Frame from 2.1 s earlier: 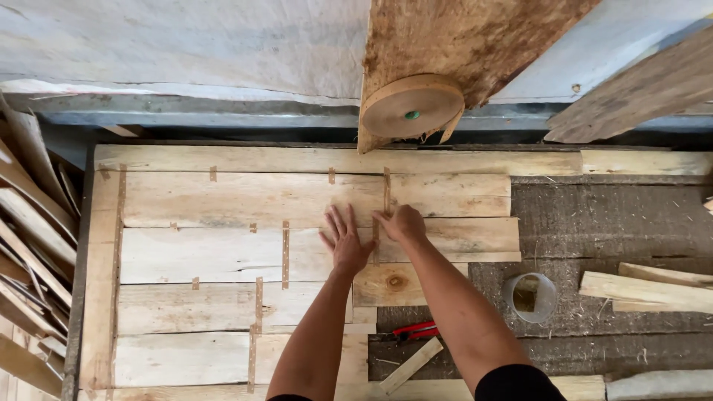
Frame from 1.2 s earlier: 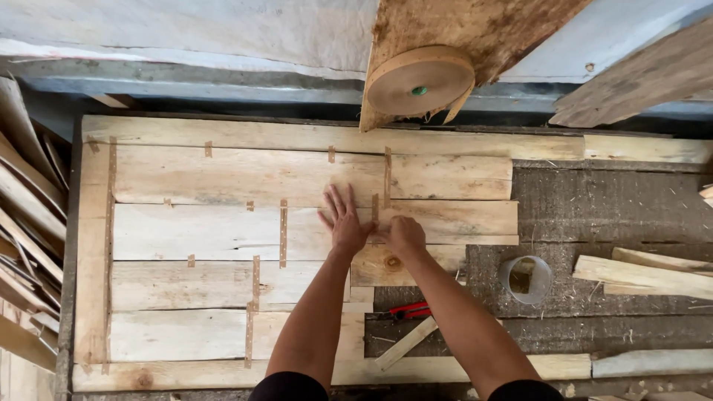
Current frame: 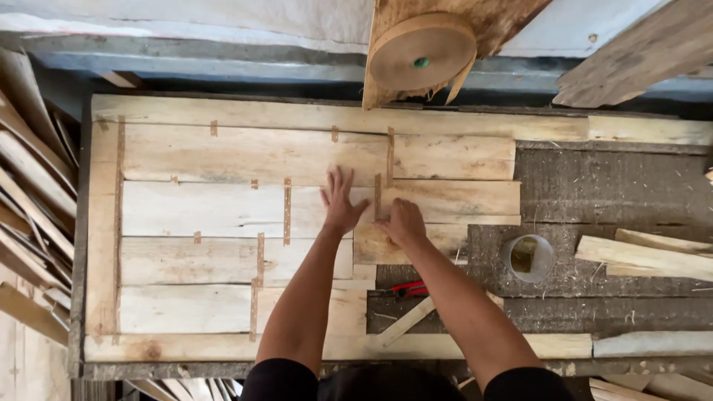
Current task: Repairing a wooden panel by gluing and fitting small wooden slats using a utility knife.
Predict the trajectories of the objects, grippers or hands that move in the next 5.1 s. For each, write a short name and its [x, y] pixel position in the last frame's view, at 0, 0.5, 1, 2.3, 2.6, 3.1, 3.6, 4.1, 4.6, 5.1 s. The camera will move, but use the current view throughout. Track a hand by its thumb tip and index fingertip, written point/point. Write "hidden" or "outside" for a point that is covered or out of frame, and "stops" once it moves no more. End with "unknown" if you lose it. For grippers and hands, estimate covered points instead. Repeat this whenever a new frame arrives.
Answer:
left hand: [369, 204]/[351, 169] [344, 270]/[346, 255] [350, 280]/[351, 260] [355, 283]/[351, 274] [355, 282]/[351, 267] [353, 279]/[355, 268] [350, 281]/[353, 270] [350, 282]/[353, 270] [346, 286]/[350, 273] [346, 287]/[351, 274]
right hand: [375, 229]/[396, 212] [382, 225]/[392, 214] [385, 266]/[387, 256] [374, 286]/[379, 268] [374, 287]/[380, 268] [376, 280]/[378, 265] [373, 282]/[379, 265] [371, 286]/[378, 266] [370, 286]/[375, 268] [391, 284]/[392, 267]

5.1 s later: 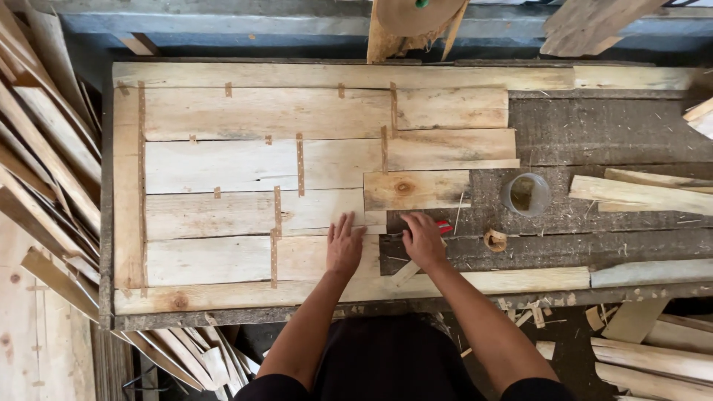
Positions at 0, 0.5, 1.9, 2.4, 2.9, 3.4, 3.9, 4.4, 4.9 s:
red utility knife: [442, 227] [425, 235] [388, 225] [387, 226] [388, 225] [387, 225] [391, 224] [400, 225] [424, 225]
left hand: [360, 240]/[365, 228] [363, 250]/[366, 230] stops
right hand: [403, 231]/[403, 215] [426, 239]/[422, 230] [399, 233]/[385, 219] [400, 229]/[385, 218] [405, 231]/[388, 219] [405, 231]/[389, 220] [409, 232]/[392, 220] [420, 232]/[402, 220] [435, 235]/[427, 221]

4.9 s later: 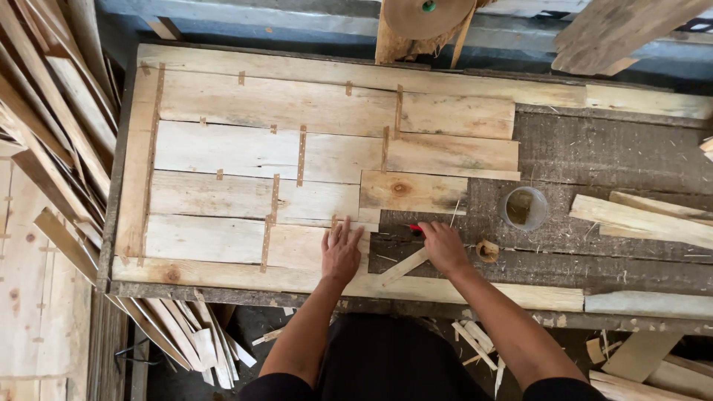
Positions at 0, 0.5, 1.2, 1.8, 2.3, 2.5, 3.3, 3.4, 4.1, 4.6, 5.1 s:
red utility knife: [418, 228] [394, 223] [396, 225] [404, 224] [384, 225] [386, 224] [392, 224] [392, 224] [418, 221] [429, 232] [429, 232]
right hand: [428, 239]/[421, 224] [403, 233]/[398, 218] [404, 235]/[398, 220] [413, 237]/[407, 219] [392, 234]/[387, 221] [395, 233]/[390, 218] [401, 235]/[395, 220] [401, 235]/[395, 218] [422, 233]/[419, 219] [387, 231]/[389, 224] [382, 227]/[386, 224]

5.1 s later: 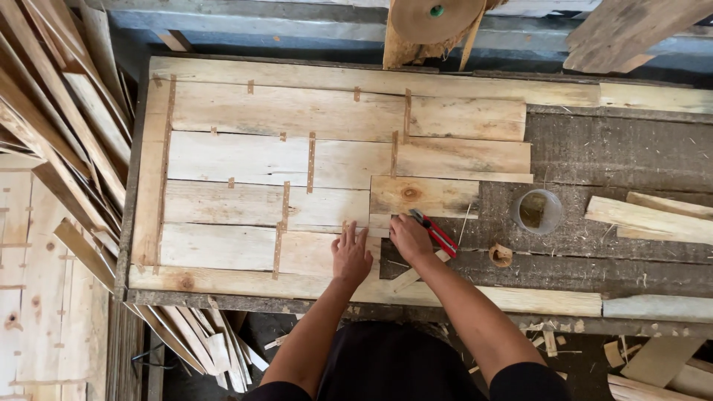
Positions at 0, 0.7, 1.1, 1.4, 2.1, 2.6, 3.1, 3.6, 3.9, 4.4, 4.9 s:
red utility knife: [437, 234] [437, 234] [437, 234] [437, 234] [437, 234] [437, 234] [437, 234] [437, 234] [437, 234] [432, 233] [423, 238]
small square wood piece: [380, 222] [380, 220] [381, 220] [379, 218] [380, 220] [391, 222] [381, 224] [379, 224] [381, 225] [396, 223] [396, 223]
right hand: [390, 231]/[394, 229] [390, 233]/[391, 223] [395, 225]/[398, 219] [393, 225]/[395, 209] [389, 217]/[392, 217] [397, 221]/[400, 220] [389, 219]/[389, 217] [386, 219]/[388, 215] [391, 221]/[391, 217] [429, 238]/[439, 222] [417, 242]/[421, 231]

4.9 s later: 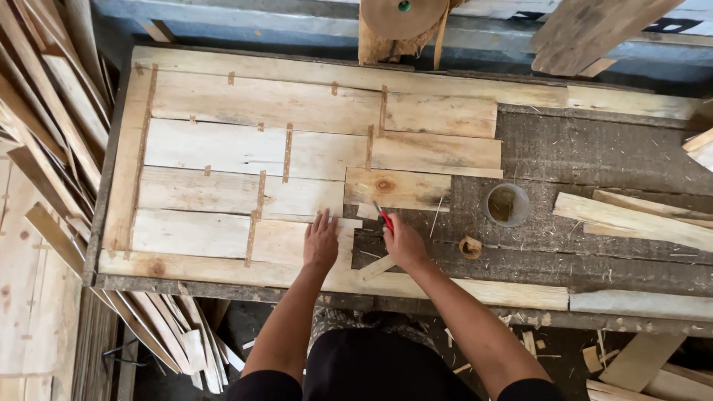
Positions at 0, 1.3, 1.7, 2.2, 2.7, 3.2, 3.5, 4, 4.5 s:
red utility knife: [388, 222] [336, 221] [335, 222] [337, 226] [337, 228] [342, 227] [394, 229] [412, 238] [412, 238]
right hand: [385, 228]/[390, 218] [341, 232]/[349, 212] [339, 236]/[347, 213] [340, 239]/[348, 216] [342, 243]/[350, 220] [343, 240]/[349, 220] [392, 235]/[398, 229] [369, 222]/[374, 206] [356, 217]/[359, 204]

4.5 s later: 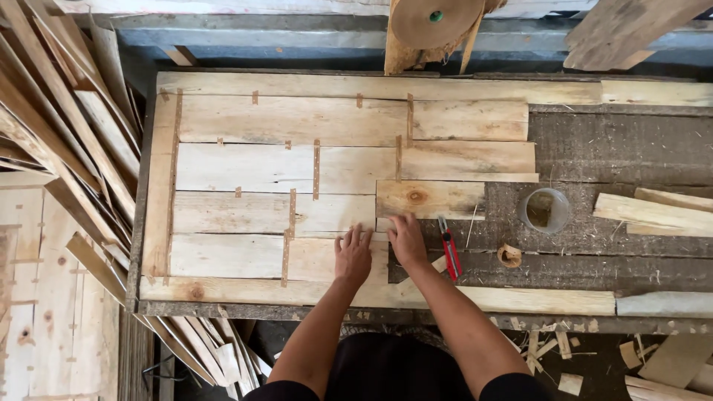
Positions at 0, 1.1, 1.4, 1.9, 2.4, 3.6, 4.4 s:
right hand: [388, 231]/[390, 217] [391, 231]/[393, 220] [390, 230]/[394, 220] [403, 226]/[400, 216] [403, 226]/[405, 221] [392, 233]/[385, 210] [403, 228]/[390, 212]

